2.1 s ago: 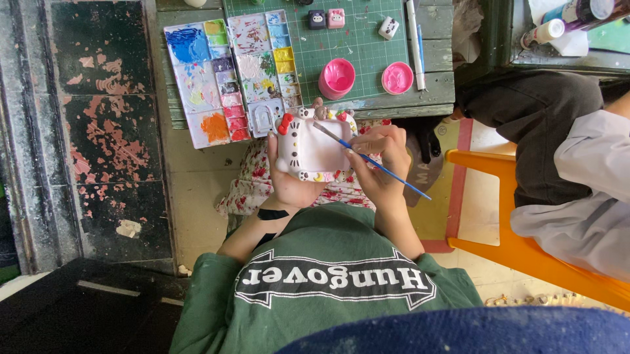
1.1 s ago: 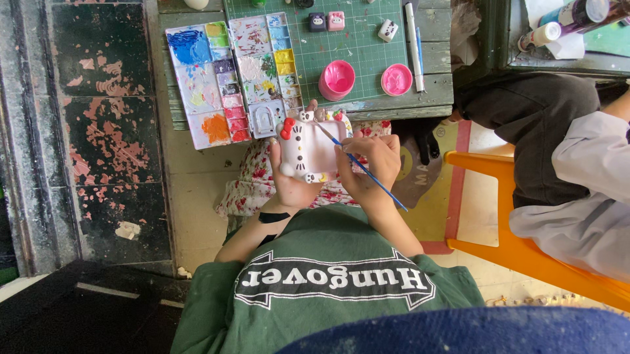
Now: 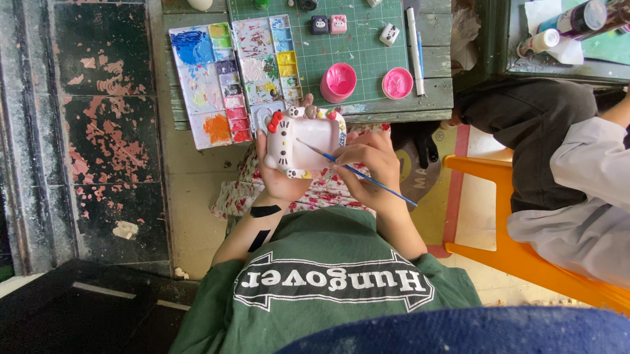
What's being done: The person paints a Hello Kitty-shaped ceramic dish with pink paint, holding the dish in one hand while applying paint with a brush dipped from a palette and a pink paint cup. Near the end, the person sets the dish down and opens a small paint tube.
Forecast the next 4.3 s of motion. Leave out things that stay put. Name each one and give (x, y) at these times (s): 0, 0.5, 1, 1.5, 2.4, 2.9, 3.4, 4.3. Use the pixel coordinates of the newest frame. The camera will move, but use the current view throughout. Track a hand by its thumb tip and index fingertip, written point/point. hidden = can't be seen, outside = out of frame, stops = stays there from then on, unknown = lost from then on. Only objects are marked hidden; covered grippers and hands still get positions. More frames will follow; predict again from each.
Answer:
Hello Kitty ceramic dish: (306, 143) (307, 142) (308, 135) (316, 133) (316, 133) (316, 135) (315, 134) (310, 132)
blue-handled paintbrush: (356, 172) (354, 167) (377, 153) (370, 155) (370, 157) (370, 156) (386, 153) (380, 153)
left hand: (254, 128)/(310, 100) (252, 125)/(305, 98) (255, 114)/(317, 86) (266, 116)/(313, 93) (268, 117)/(317, 91) (270, 121)/(316, 99) (266, 117)/(307, 98) (260, 110)/(306, 87)
right hand: (330, 165)/(340, 160) (330, 159)/(339, 156) (354, 146)/(361, 139) (343, 151)/(357, 148) (343, 153)/(357, 151) (341, 152)/(353, 149) (359, 146)/(372, 145) (353, 141)/(366, 138)

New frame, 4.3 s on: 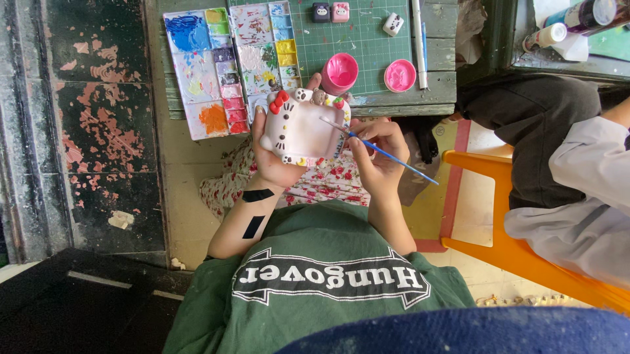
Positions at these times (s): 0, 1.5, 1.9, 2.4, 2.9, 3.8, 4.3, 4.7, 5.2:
Hello Kitty ceramic dish: (307, 127) (299, 125) (298, 126) (301, 128) (291, 125) (299, 128) (307, 127) (298, 124) (298, 122)
blue-handled paintbrush: (379, 150) (404, 139) (403, 135) (398, 134) (411, 136) (346, 162) (341, 159) (352, 160) (366, 157)
left hand: (255, 103)/(304, 80) (257, 113)/(301, 80) (257, 117)/(299, 79) (255, 128)/(299, 81) (221, 111)/(296, 76) (234, 114)/(295, 85) (248, 125)/(307, 80) (240, 131)/(295, 79) (242, 128)/(305, 79)
right hand: (351, 137)/(365, 134) (384, 124)/(394, 125) (387, 120)/(392, 120) (384, 120)/(386, 119) (396, 126)/(398, 129) (314, 162)/(322, 160) (320, 132)/(336, 142) (332, 133)/(345, 141) (333, 137)/(346, 141)

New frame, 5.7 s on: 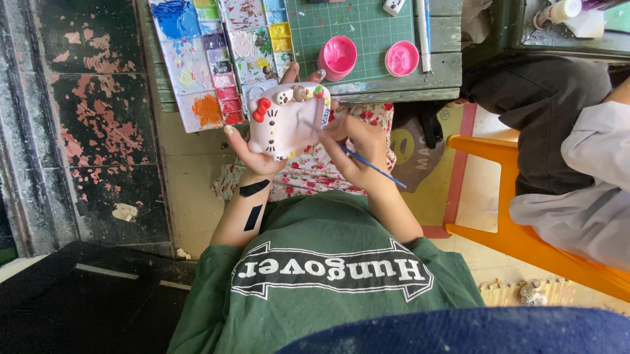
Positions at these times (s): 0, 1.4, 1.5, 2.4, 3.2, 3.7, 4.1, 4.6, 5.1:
Hello Kitty ceramic dish: (289, 119) (278, 117) (277, 118) (274, 115) (275, 118) (272, 116) (274, 116) stops
blue-handled paintbrush: (354, 154) (343, 155) (349, 142) (345, 137) (339, 138) (346, 144) (342, 136) (345, 144) (349, 132)
left hand: (217, 126)/(292, 68) (205, 124)/(280, 67) (203, 123)/(278, 65) (199, 121)/(269, 64) (202, 124)/(274, 65) (201, 122)/(271, 61) (219, 129)/(275, 64) (247, 134)/(281, 61) (240, 135)/(279, 63)
right hand: (324, 136)/(336, 140) (312, 144)/(324, 146) (316, 135)/(327, 138) (314, 125)/(326, 126) (312, 132)/(324, 135) (317, 131)/(329, 134) (316, 122)/(333, 125) (316, 124)/(331, 130) (319, 115)/(334, 117)

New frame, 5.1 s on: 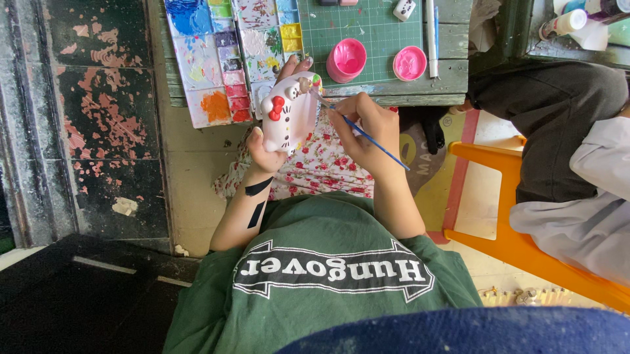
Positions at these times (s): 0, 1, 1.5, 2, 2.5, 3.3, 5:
Hello Kitty ceramic dish: (291, 112) (282, 110) (281, 105) (295, 112) (302, 114) (304, 115) (150, 84)
blue-handled paintbrush: (359, 130) (389, 109) (408, 125) (361, 136) (362, 121) (365, 111) outside
left hand: (256, 127)/(294, 60) (231, 115)/(282, 61) (219, 84)/(279, 58) (243, 90)/(302, 74) (257, 93)/(314, 79) (260, 94)/(313, 78) (77, 114)/(106, 46)
right hand: (331, 112)/(345, 115) (370, 95)/(373, 106) (395, 110)/(402, 108) (335, 133)/(340, 130) (332, 120)/(335, 121) (331, 110)/(332, 112) outside

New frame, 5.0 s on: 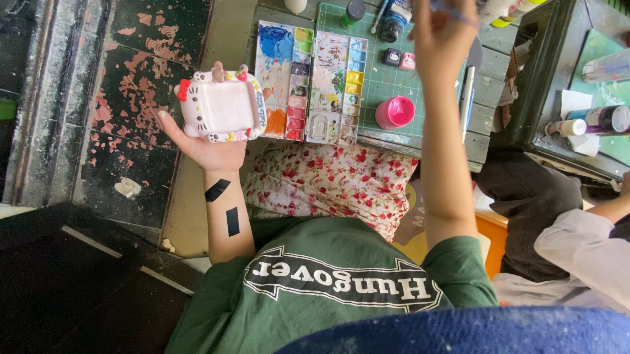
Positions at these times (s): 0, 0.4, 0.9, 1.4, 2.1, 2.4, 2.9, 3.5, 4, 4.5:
Hello Kitty ceramic dish: (222, 105) (225, 111) (241, 112) (292, 136) (323, 152) stops
blue-handled paintbrush: (453, 14) (348, 106) (344, 111) (396, 143) (374, 158) (390, 152) (378, 156) (392, 147) (416, 153) (403, 182)
left hand: (158, 115)/(200, 68) (161, 121)/(203, 75) (179, 119)/(222, 76) (235, 119)/(288, 97) (280, 135)/(332, 118) (284, 137)/(327, 116) (287, 138)/(336, 120) (287, 141)/(330, 120) (283, 135)/(328, 118) (290, 130)/(334, 121)
right hand: outside (340, 101)/(348, 100) (340, 108)/(344, 108) (381, 130)/(386, 128) (357, 156)/(357, 153) (371, 149)/(372, 146) (359, 157)/(358, 153) (374, 143)/(373, 140) (406, 146)/(404, 143) (385, 177)/(394, 170)

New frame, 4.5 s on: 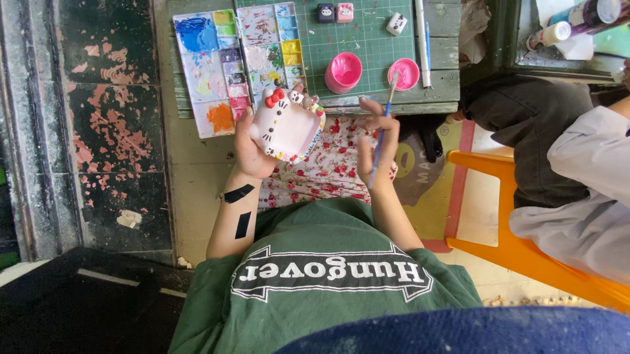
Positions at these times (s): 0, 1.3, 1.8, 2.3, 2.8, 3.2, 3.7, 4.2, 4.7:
Hello Kitty ceramic dish: (288, 125) (320, 130) (306, 126) (373, 116) (403, 94) (357, 72) (344, 68) stops
blue-handled paintbrush: (383, 132) (358, 171) (418, 147) (412, 144) (433, 131) (392, 102) (392, 114) (418, 100) (411, 121)
pink paint jar: (344, 72) (344, 72) (344, 72) (344, 72) (344, 72) (259, 22) (260, 50) (313, 67) (334, 92)
pink round jar lid: (404, 74) (404, 74) (404, 74) (404, 74) (404, 74) (404, 74) (404, 74) (386, 82) (370, 110)
left hand: (244, 108)/(294, 87) (280, 121)/(317, 95) (261, 108)/(305, 91) (351, 91)/(384, 102) (340, 99)/(317, 46) (277, 63)/(220, 21) (279, 92)/(218, 49) (317, 110)/(294, 67) (329, 125)/(328, 86)
right hand: (362, 131)/(371, 122) (348, 158)/(342, 156) (411, 142)/(401, 133) (355, 155)/(407, 132) (377, 127)/(428, 121) (342, 109)/(396, 73) (352, 102)/(401, 80) (369, 101)/(407, 87) (357, 131)/(399, 119)

